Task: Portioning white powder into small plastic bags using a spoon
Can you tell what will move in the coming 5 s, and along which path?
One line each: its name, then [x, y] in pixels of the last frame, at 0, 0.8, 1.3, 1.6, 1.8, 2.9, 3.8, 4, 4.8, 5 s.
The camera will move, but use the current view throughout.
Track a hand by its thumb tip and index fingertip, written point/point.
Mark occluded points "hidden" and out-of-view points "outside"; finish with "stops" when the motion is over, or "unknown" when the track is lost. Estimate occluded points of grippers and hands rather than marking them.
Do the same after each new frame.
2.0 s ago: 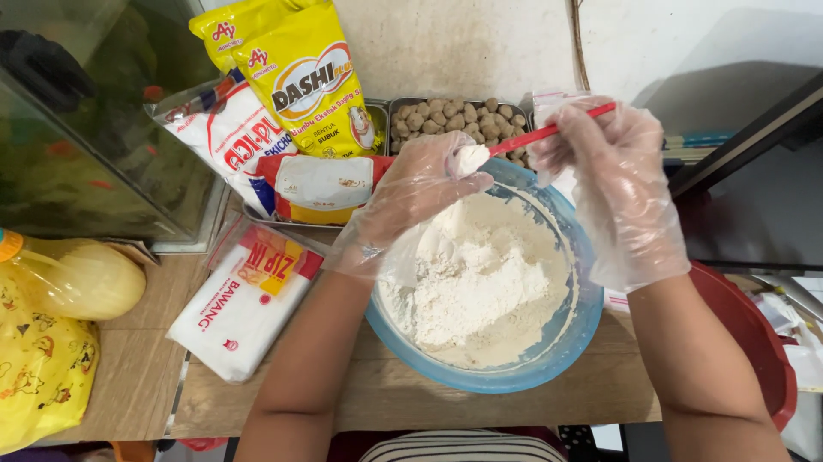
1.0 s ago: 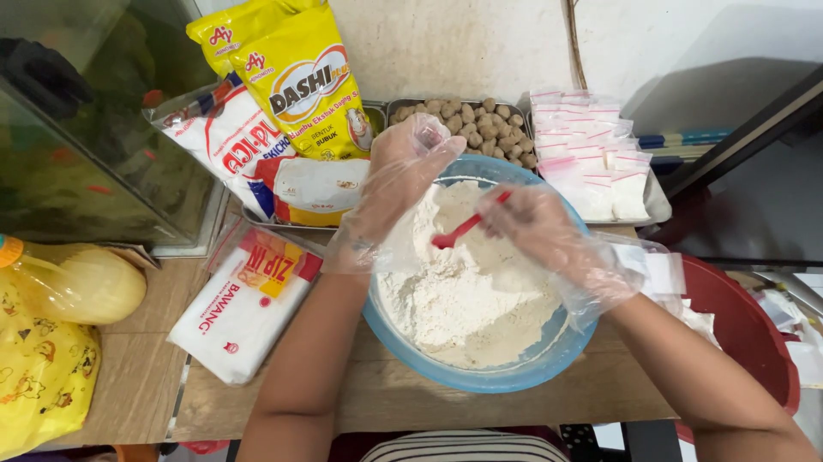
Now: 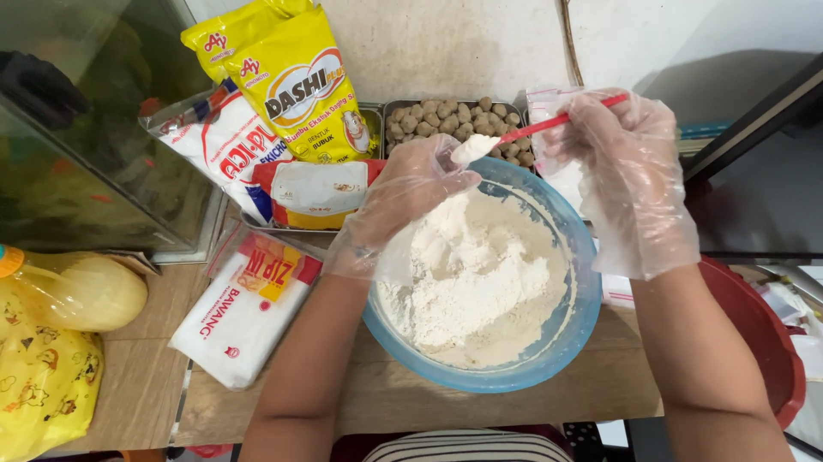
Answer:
red plastic spoon: [535, 128] [512, 147] [455, 215] [460, 229] [481, 222] [469, 154] [541, 135] [462, 190] [526, 116] [513, 111]
small clear zip bag: [446, 158] [437, 155] [422, 136] [423, 136] [424, 137] [448, 158] [415, 130] [415, 133] [436, 145] [438, 150]
left hand: [474, 175]/[452, 175] [472, 165]/[454, 156] [461, 148]/[439, 145] [463, 151]/[440, 145] [460, 151]/[439, 144] [481, 179]/[460, 163] [453, 138]/[432, 132] [458, 145]/[429, 139] [465, 162]/[453, 145] [471, 164]/[456, 147]
right hand: [568, 103]/[557, 114] [541, 142]/[533, 147] [463, 203]/[460, 217] [467, 216]/[460, 227] [495, 202]/[488, 213] [483, 133]/[473, 149] [575, 98]/[552, 128] [475, 170]/[469, 181] [560, 84]/[557, 103] [552, 85]/[534, 96]

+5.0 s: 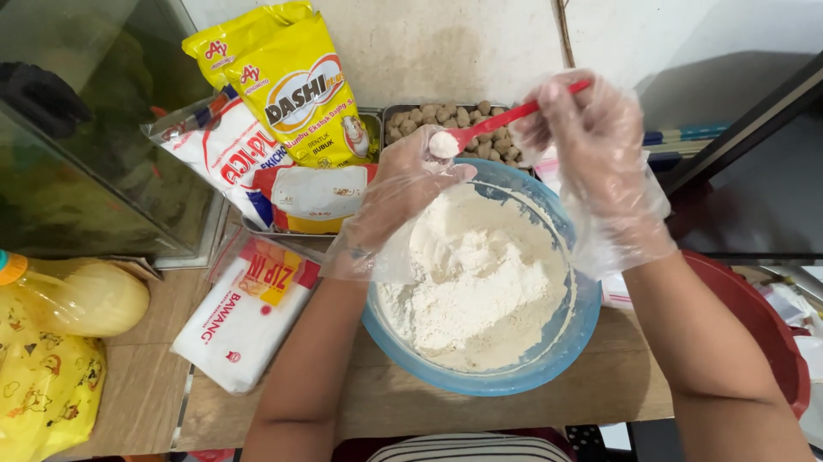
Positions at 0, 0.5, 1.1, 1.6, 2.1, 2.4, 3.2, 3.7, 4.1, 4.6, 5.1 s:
red plastic spoon: [509, 115] [490, 142] [518, 199] [522, 200] [529, 200] stops
small clear zip bag: [437, 154] [438, 154] [438, 154] [454, 168] [480, 199] [490, 205] [485, 204] [483, 204] [481, 217] [481, 228] [498, 238]
left hand: [470, 168]/[455, 151] [472, 169]/[454, 149] [474, 173]/[451, 157] [483, 186]/[467, 163] [482, 171]/[488, 160] [470, 191]/[478, 182] [466, 182]/[481, 181] [460, 185]/[475, 177] [460, 181]/[476, 179] [473, 186]/[485, 182] [493, 211]/[500, 205]
right hand: [548, 89]/[531, 101] [528, 122]/[511, 134] [525, 185]/[520, 184] [472, 181]/[464, 177] [505, 178]/[492, 170] [510, 184]/[500, 175] [518, 185]/[505, 180] [522, 184]/[508, 177] [514, 196]/[505, 193] [508, 206]/[507, 203] [520, 221]/[504, 193]

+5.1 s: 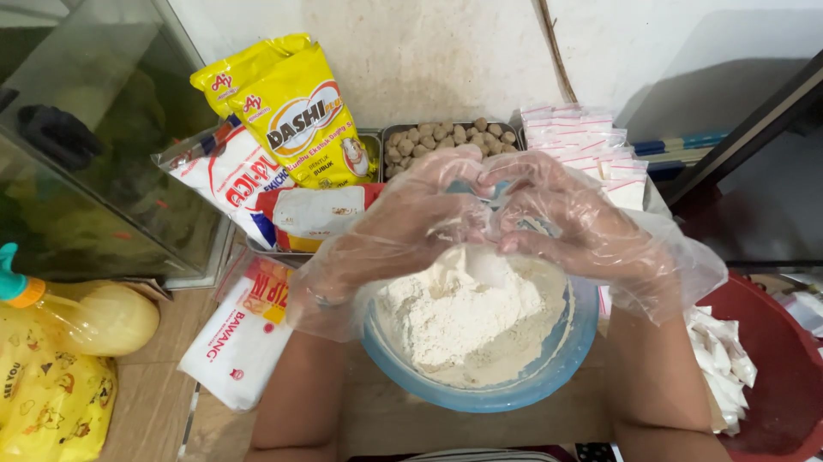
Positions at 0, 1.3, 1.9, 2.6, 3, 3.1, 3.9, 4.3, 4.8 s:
small clear zip bag: [485, 257] [476, 256] [473, 265] [464, 230] [451, 221] [453, 224] [474, 215] [475, 212] [479, 208]
left hand: [480, 231]/[487, 224] [476, 235]/[471, 228] [480, 248]/[468, 236] [436, 207]/[445, 209] [417, 200]/[437, 203] [422, 200]/[445, 207] [452, 190]/[455, 198] [455, 185]/[462, 183] [459, 178]/[459, 187]
right hand: [504, 240]/[489, 213] [502, 237]/[500, 235] [491, 243]/[486, 236] [499, 202]/[495, 205] [501, 200]/[487, 192] [498, 201]/[481, 188] [487, 201]/[487, 192] [496, 194]/[496, 175] [493, 190]/[505, 171]

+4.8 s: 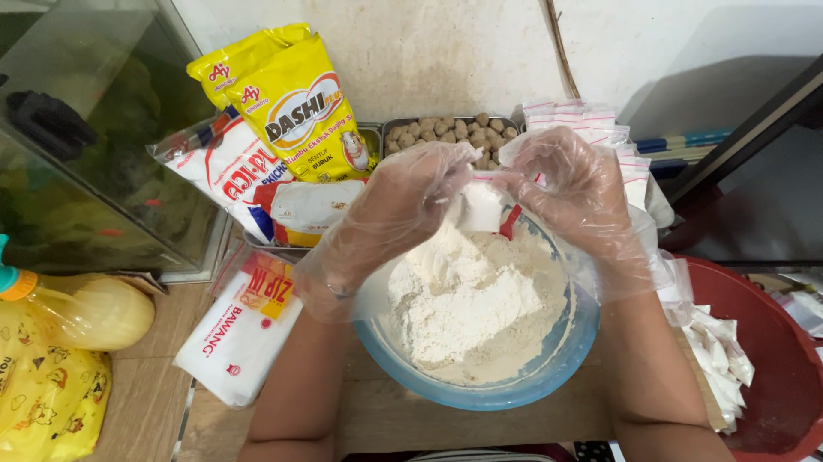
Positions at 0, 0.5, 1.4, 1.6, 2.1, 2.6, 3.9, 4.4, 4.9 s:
small clear zip bag: [481, 203] [481, 212] [476, 205] [468, 207] [469, 215] [471, 201] [669, 279] hidden hidden
left hand: [463, 170]/[463, 179] [482, 183]/[476, 182] [462, 179]/[464, 183] [446, 174]/[458, 177] [462, 174]/[465, 180] [476, 180]/[457, 189] [464, 169]/[461, 174] [461, 178]/[460, 184] [462, 178]/[444, 198]
right hand: [497, 183]/[509, 164] [496, 187]/[510, 171] [490, 182]/[508, 169] [502, 178]/[515, 167] [484, 192]/[484, 189] [493, 182]/[493, 191] [725, 282]/[723, 280] [595, 275]/[586, 256] [626, 266]/[636, 270]

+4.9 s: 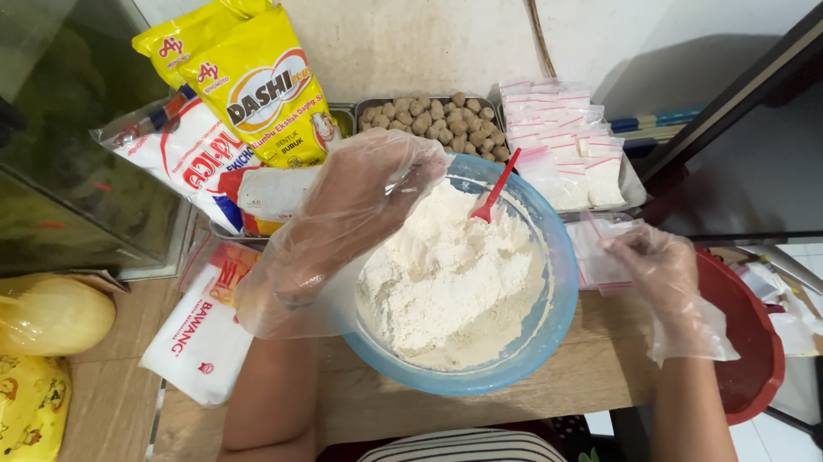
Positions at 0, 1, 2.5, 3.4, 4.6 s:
small clear zip bag: [602, 244] [479, 196] [471, 177] [473, 177] [452, 160]
left hand: [441, 161]/[422, 183] [468, 193]/[474, 206] [465, 177]/[482, 184] [474, 181]/[462, 196] [430, 149]/[438, 164]
right hand: [602, 246]/[612, 250] [504, 196]/[490, 173] [471, 179]/[475, 178] [478, 168]/[477, 182] [462, 198]/[450, 127]

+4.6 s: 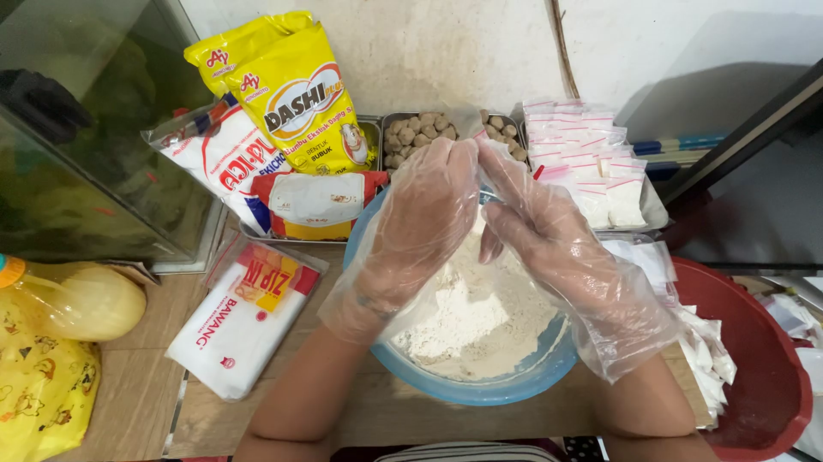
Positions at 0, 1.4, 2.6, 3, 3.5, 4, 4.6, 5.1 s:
red plastic spoon: [534, 177] [534, 177] [534, 177] [534, 177] [534, 177] [511, 216] [457, 219] [462, 201]
small clear zip bag: [478, 173] [489, 218] [491, 204] [491, 185] [475, 178] [447, 154] [411, 138] [416, 144]
left hand: [457, 162]/[465, 177] [502, 170]/[491, 192] [493, 165]/[495, 186] [496, 164]/[492, 161] [498, 176]/[488, 171] [490, 155]/[465, 152] [451, 124]/[431, 140] [452, 131]/[431, 152]
right hand: [488, 210]/[478, 142] [478, 243]/[488, 271] [484, 223]/[469, 216] [478, 221]/[465, 209] [499, 207]/[486, 185] [510, 206]/[498, 205] [491, 139]/[505, 158] [497, 170]/[494, 178]

